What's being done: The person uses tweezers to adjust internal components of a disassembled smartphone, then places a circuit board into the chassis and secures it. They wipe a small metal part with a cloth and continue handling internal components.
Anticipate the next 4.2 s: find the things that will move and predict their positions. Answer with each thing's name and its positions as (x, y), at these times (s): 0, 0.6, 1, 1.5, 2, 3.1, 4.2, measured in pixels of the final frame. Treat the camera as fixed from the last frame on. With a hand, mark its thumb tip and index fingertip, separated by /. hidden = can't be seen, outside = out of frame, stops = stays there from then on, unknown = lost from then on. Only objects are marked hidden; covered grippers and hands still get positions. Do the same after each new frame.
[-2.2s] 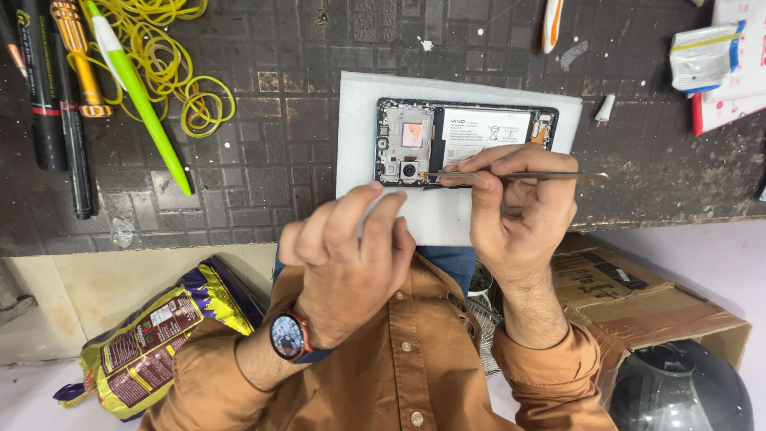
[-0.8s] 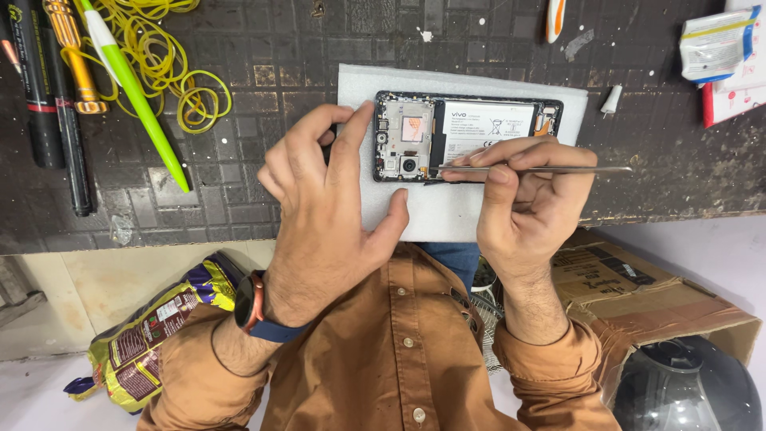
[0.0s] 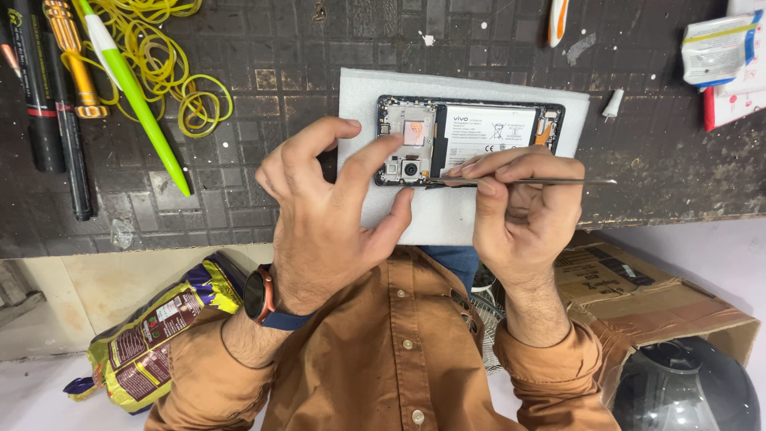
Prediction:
metal tweezers: (522, 181) (564, 152) (560, 181) (583, 209) (515, 166) stops
left hand: (406, 194)/(394, 142) (413, 195)/(435, 184) (415, 199)/(431, 187) (426, 197)/(431, 163) (426, 198)/(379, 79) stops
right hand: (484, 176)/(513, 168) (550, 154)/(559, 147) (539, 175)/(560, 174) (550, 204)/(559, 192) (457, 183)/(489, 160) stops

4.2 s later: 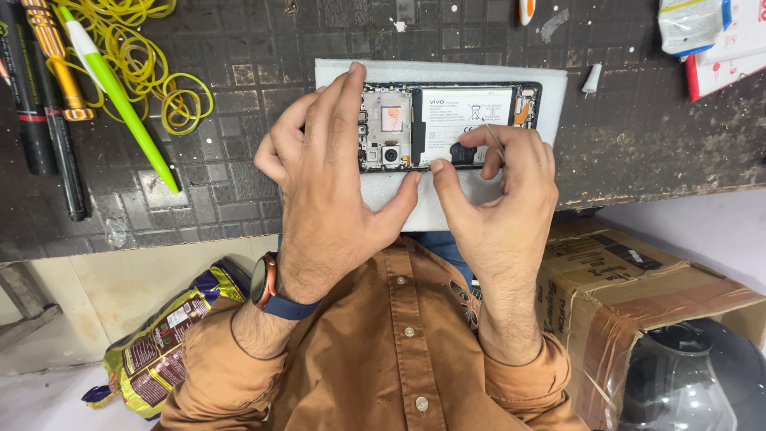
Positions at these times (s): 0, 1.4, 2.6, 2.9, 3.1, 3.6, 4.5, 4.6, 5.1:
metal tweezers: (497, 141) (597, 201) (608, 255) (532, 281) (534, 277) (572, 271) (622, 204) (634, 178) (629, 141)
left hand: (414, 180)/(353, 71) (388, 191)/(346, 142) (436, 337)/(441, 309) (461, 326)/(447, 292) (457, 311)/(437, 299) (434, 311)/(416, 312) (310, 78)/(280, 52) outside outside
right hand: (441, 167)/(470, 147) (559, 215)/(549, 199) (609, 261)/(599, 244) (519, 283)/(509, 273) (512, 281)/(506, 273) (573, 273)/(565, 266) (607, 217)/(639, 169) (618, 197)/(649, 150) (618, 151)/(625, 125)

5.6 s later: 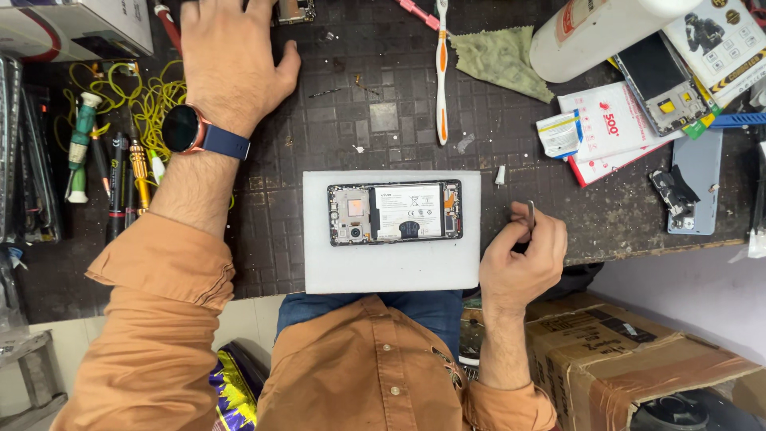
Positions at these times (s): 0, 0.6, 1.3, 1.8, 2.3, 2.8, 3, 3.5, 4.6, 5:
metal tweezers: (530, 218) (530, 218) (531, 218) (533, 217) (530, 217) (530, 216) (531, 216) (531, 217) (473, 278) (364, 225)
phone circuit board: (294, 10) (291, 16) (291, 23) (295, 94) (301, 189) (335, 205) (334, 208) (285, 183) (301, 207) (297, 208)
left hand: (285, 44)/(262, 3) (288, 39)/(266, 18) (294, 44)/(269, 22) unknown
right hand: (526, 223)/(518, 210) (528, 221)/(518, 213) (527, 223)/(517, 213) (527, 221)/(517, 213) (524, 221)/(513, 213) (524, 221)/(513, 213) (524, 222)/(513, 214) (524, 221)/(513, 213) (471, 267)/(476, 264) (368, 236)/(368, 229)

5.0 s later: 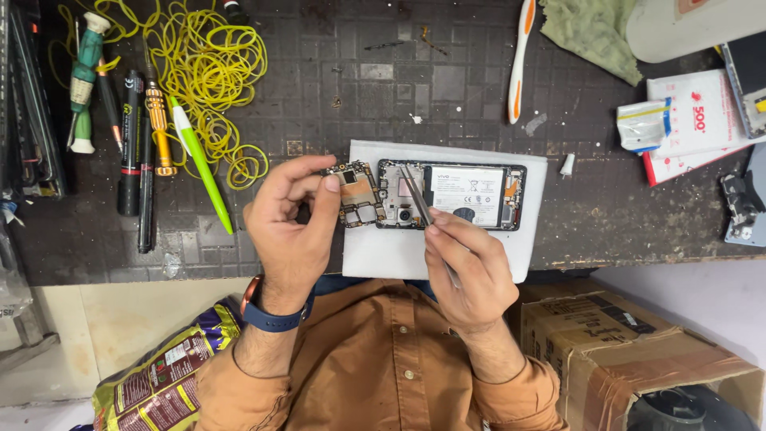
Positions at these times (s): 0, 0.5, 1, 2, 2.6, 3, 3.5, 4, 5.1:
metal tweezers: (427, 220) (418, 218) (428, 214) (519, 187) (498, 182) (489, 175) (496, 175) (491, 175) (481, 182)
phone circuit board: (356, 194) (355, 192) (356, 193) (356, 198) (354, 196) (353, 200) (354, 199) (354, 200) (395, 193)
left hand: (332, 179)/(326, 159) (334, 177)/(328, 159) (335, 178)/(328, 160) (336, 181)/(331, 164) (336, 180)/(329, 164) (334, 182)/(329, 165) (335, 182)/(329, 164) (335, 182)/(328, 165) (382, 172)/(374, 156)
right hand: (428, 232)/(434, 227) (419, 225)/(422, 220) (431, 220)/(436, 217) (519, 192)/(528, 188) (506, 187)/(512, 185) (506, 178)/(511, 174) (518, 175)/(521, 169) (507, 177)/(512, 173) (491, 187)/(500, 184)

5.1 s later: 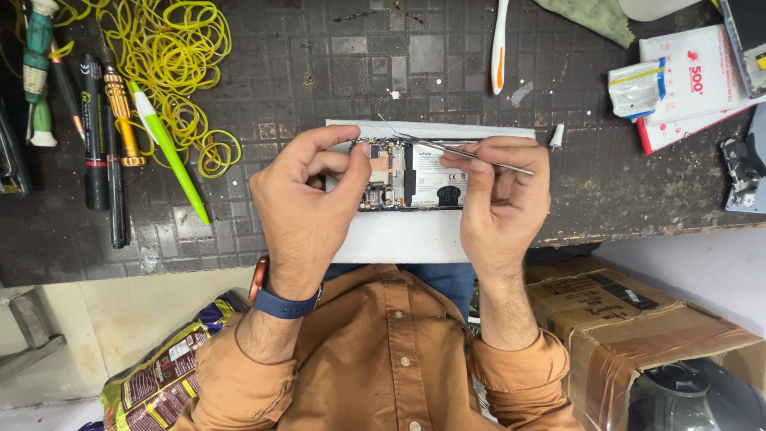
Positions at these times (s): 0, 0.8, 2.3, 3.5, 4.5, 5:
metal tweezers: (467, 154) (465, 155) (452, 229) (425, 224) (445, 224) (448, 226)
left hand: (360, 149)/(351, 133) (376, 148)/(366, 138) (382, 145)/(366, 134) (381, 142)/(366, 135) (375, 147)/(360, 138) (369, 146)/(362, 140)
right hand: (477, 159)/(487, 155) (476, 159)/(484, 154) (454, 234)/(468, 229) (430, 225)/(442, 230) (449, 226)/(464, 223) (450, 227)/(466, 224)

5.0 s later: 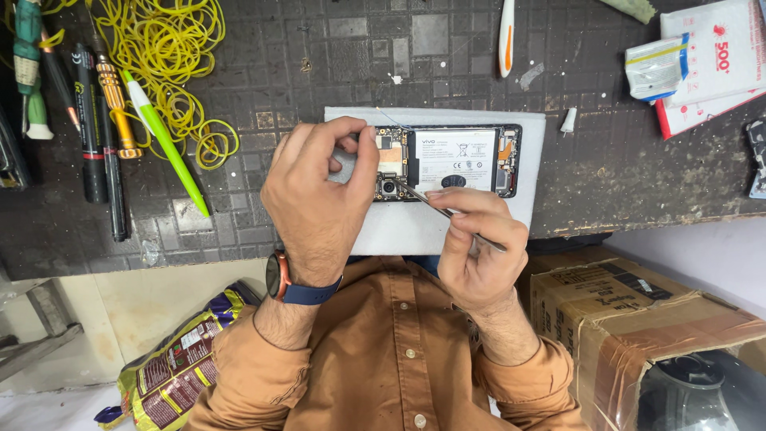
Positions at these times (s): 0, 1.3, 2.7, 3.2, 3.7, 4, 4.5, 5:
metal tweezers: (452, 218) (478, 212) (449, 235) (447, 239) (443, 230) (443, 230) (447, 231) (452, 235)
left hand: (369, 133)/(361, 127) (388, 199)/(373, 125) (389, 202)/(376, 126) (389, 202)/(377, 127) (390, 201)/(378, 129) (391, 197)/(378, 129) (389, 200)/(376, 128) (378, 201)/(371, 127)
right hand: (454, 218)/(471, 215) (491, 219)/(508, 215) (451, 248)/(470, 250) (448, 250)/(469, 252) (448, 244)/(465, 246) (449, 245)/(465, 246) (449, 247)/(470, 248) (454, 249)/(481, 251)

